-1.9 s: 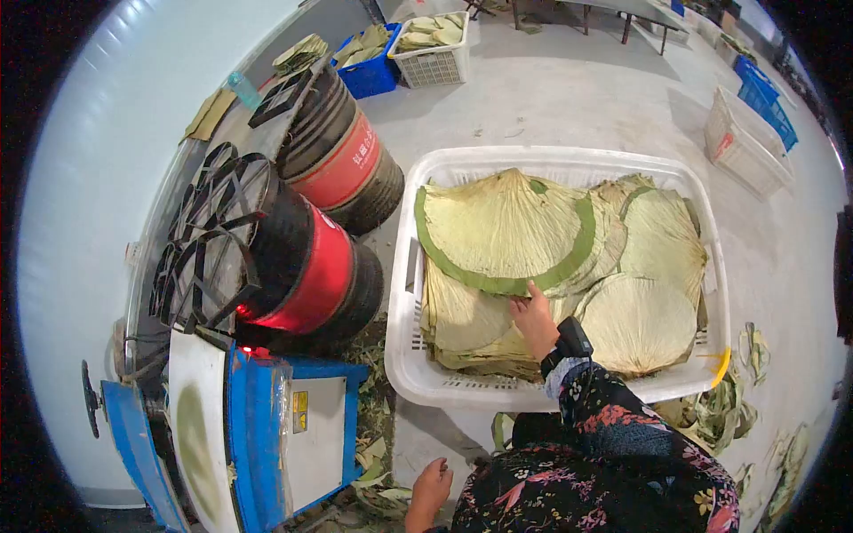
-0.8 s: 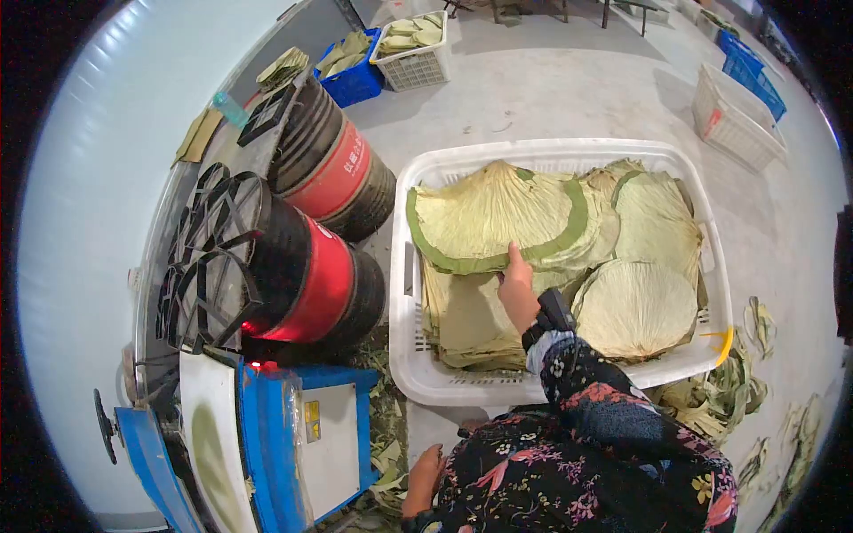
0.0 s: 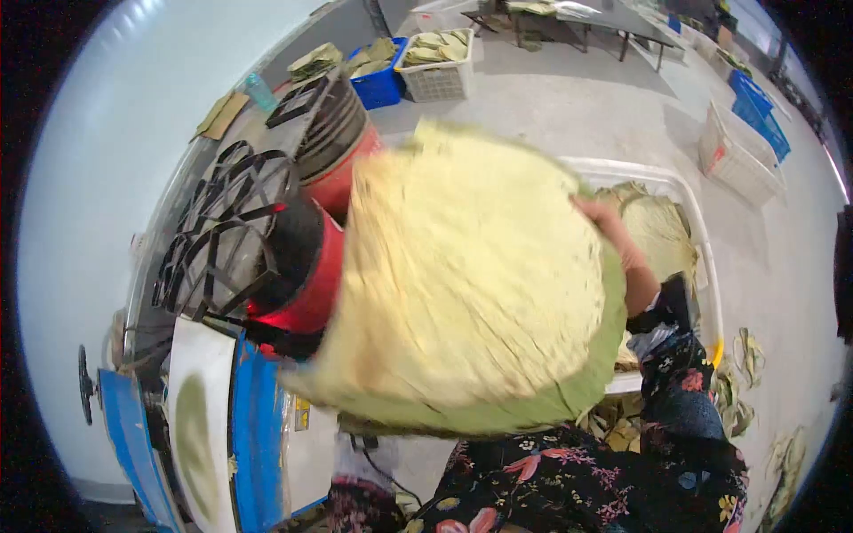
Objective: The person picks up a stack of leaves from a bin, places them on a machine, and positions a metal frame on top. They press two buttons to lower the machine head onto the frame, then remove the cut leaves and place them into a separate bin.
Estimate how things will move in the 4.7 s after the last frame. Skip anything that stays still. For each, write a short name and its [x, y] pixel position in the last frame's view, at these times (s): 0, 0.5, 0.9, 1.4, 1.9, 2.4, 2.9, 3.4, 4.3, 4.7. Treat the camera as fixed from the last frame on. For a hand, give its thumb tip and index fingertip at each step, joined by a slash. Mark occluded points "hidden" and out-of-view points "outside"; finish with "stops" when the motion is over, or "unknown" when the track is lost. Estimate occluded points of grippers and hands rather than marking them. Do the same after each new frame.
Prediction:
stack of dried lotus leaves: [473, 280] [475, 299] [477, 341] [455, 357] [460, 353] [447, 352] [410, 245] [429, 318] [401, 353] [406, 370]
single folded pale lotus leaf: hidden hidden hidden hidden hidden hidden hidden [437, 306] [418, 328] [430, 310]
left hand: [353, 336]/[388, 328] [372, 289]/[399, 278] [457, 394]/[448, 382] [433, 407]/[418, 402] [433, 402]/[422, 397] [413, 400]/[395, 392] [393, 332]/[382, 311] [475, 417]/[468, 405] [434, 406]/[427, 396] [419, 428]/[412, 420]
right hand: [573, 199]/[552, 201] [536, 236]/[521, 241] [488, 269]/[487, 262] [539, 218]/[548, 189] [543, 226]/[550, 206] [541, 227]/[550, 206] [484, 326]/[467, 298] [470, 339]/[465, 337] [445, 398]/[438, 350] [493, 327]/[485, 310]

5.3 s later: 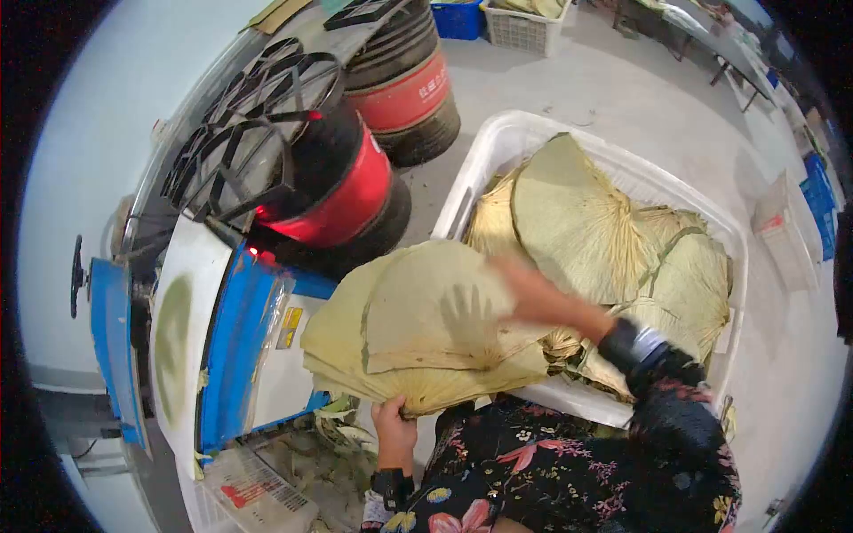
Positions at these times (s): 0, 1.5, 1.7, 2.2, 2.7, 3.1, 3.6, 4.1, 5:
stack of dried lotus leaves: [420, 326] [228, 366] [216, 380] [176, 415] [149, 366] [145, 364] [137, 360] [155, 367] [169, 348]
left hand: [409, 405]/[406, 396] [246, 460]/[239, 431] [257, 453]/[255, 430] [217, 500]/[206, 482] [170, 436]/[162, 432] [159, 422]/[154, 418] [151, 422]/[147, 414] [154, 415]/[142, 412] [194, 391]/[178, 383]
right hand: [495, 322]/[492, 262] [328, 383]/[307, 363] [280, 404]/[270, 374] [202, 391]/[202, 361] [160, 336]/[160, 316] [150, 327]/[150, 310] [156, 340]/[160, 332] [175, 354]/[177, 346] [174, 172]/[177, 162]

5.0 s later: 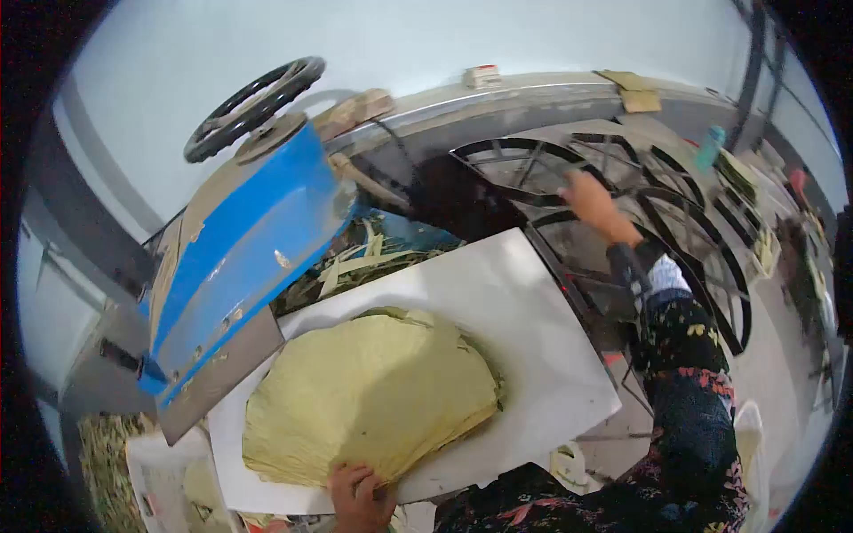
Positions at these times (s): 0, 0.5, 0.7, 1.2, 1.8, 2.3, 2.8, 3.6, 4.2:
stack of dried lotus leaves: [371, 397] [345, 405] [344, 413] [330, 421] [337, 421] [336, 425] [339, 420] [335, 422] [341, 417]
black fan-shaped metal cutting frame: [530, 171] [531, 160] [526, 153] [391, 371] [352, 391] [353, 398] [351, 405] [335, 410] [327, 415]
blue press swing head with handwheel: [240, 260] [240, 260] [240, 260] [240, 260] [240, 260] [240, 260] [240, 260] [240, 260] [228, 292]
left hand: [392, 492]/[377, 476] [387, 490]/[375, 477] [386, 492]/[375, 478] [389, 499]/[377, 483] [384, 500]/[381, 484] [379, 501]/[370, 487] [382, 496]/[373, 487] [374, 501]/[366, 488] [115, 351]/[108, 349]
right hand: [562, 189]/[569, 180] [552, 163]/[553, 157] [556, 155]/[555, 144] [423, 381]/[408, 360] [362, 394]/[354, 380] [370, 391]/[361, 379] [371, 394]/[366, 386] [366, 404]/[353, 387] [378, 494]/[355, 479]

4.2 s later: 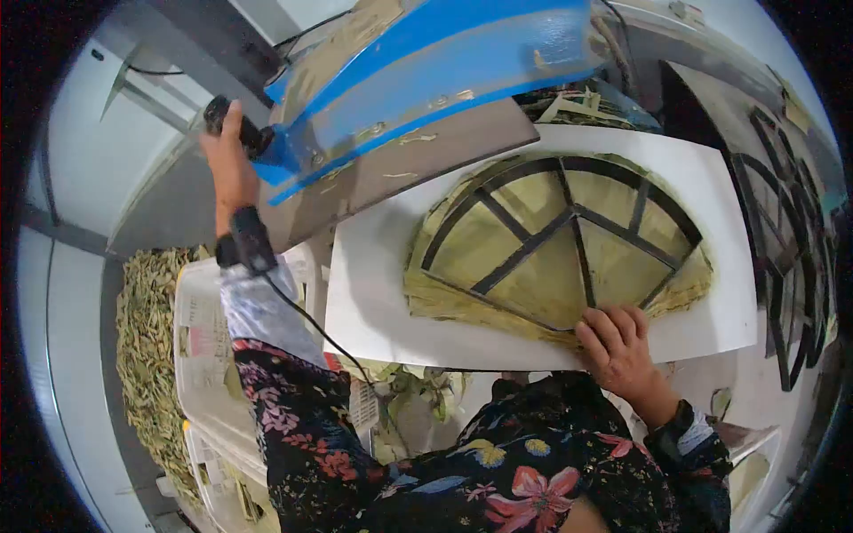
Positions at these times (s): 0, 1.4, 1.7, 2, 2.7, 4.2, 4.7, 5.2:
stack of dried lotus leaves: [557, 251] [729, 278] stops
blue press swing head with handwheel: [413, 87] [514, 151] [522, 155] [521, 157] [509, 148] [424, 56] stops
bunch of leaf edge trimmings: hidden hidden hidden hidden hidden [624, 258] [492, 326] hidden
left hand: [238, 108]/[220, 113] [273, 214]/[320, 177] [356, 262]/[391, 206] [385, 272]/[408, 231] [284, 233]/[300, 207] [537, 307]/[535, 257] [443, 445]/[444, 425] [471, 463]/[469, 447]
right hand: [589, 351]/[580, 325] [796, 300]/[760, 328] [794, 300]/[774, 316] [775, 292]/[757, 307] [727, 329]/[692, 308] [682, 159]/[683, 161] [648, 185]/[640, 169] [604, 278]/[602, 239]

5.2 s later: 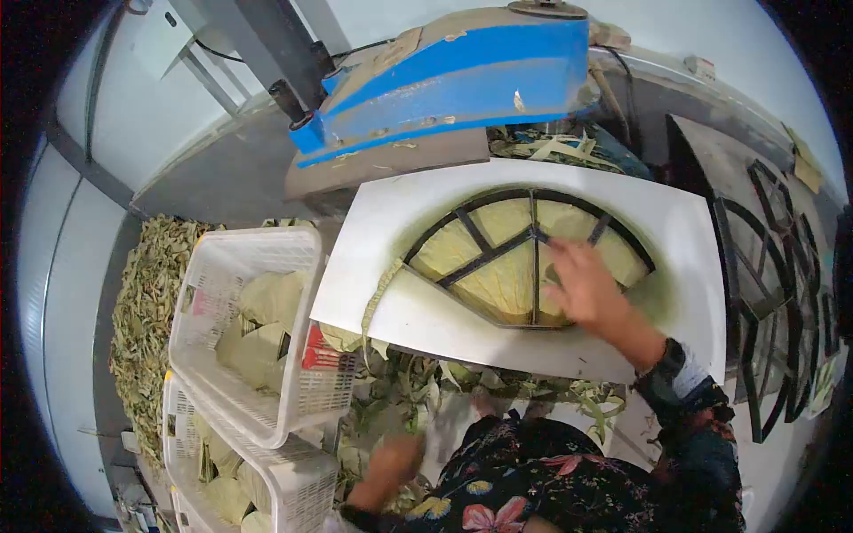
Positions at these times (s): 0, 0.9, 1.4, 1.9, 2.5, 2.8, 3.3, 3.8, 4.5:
stack of dried lotus leaves: [528, 259] [523, 257] [502, 285] [538, 272] [526, 274] [522, 274] [470, 242] [454, 278] [454, 278]
black fan-shaped metal cutting frame: [532, 253] [511, 243] [494, 270] [625, 202] [740, 157] [722, 158] [706, 160] stops
left hand: [416, 452]/[417, 438] [469, 279]/[483, 248] [458, 286]/[484, 283] [509, 421]/[551, 403] [551, 354]/[561, 322] [551, 340]/[557, 315] [441, 296]/[430, 278] [426, 397]/[407, 385] [577, 439]/[586, 399]
right hand: [550, 285]/[550, 250] [568, 260]/[563, 241] [536, 284]/[542, 280] [661, 241]/[668, 230] [745, 170]/[750, 170] [732, 176]/[734, 173] [696, 130]/[698, 118] [603, 289]/[573, 242] [600, 417]/[592, 394]

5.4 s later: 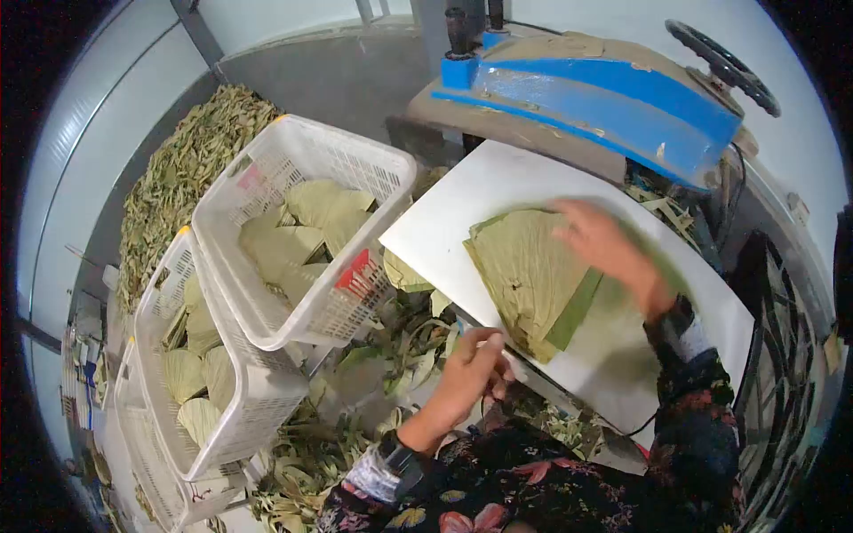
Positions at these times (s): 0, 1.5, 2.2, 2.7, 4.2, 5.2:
stack of dried lotus leaves: [530, 277] [195, 397] [158, 425] [173, 467] hidden hidden
left hand: [500, 336]/[500, 333] [200, 453]/[194, 444] [144, 456]/[144, 451] [157, 476]/[158, 474] outside outside
right hand: [557, 237]/[551, 208] [203, 439]/[204, 420] [199, 440]/[197, 427] [204, 450]/[201, 439] outside outside

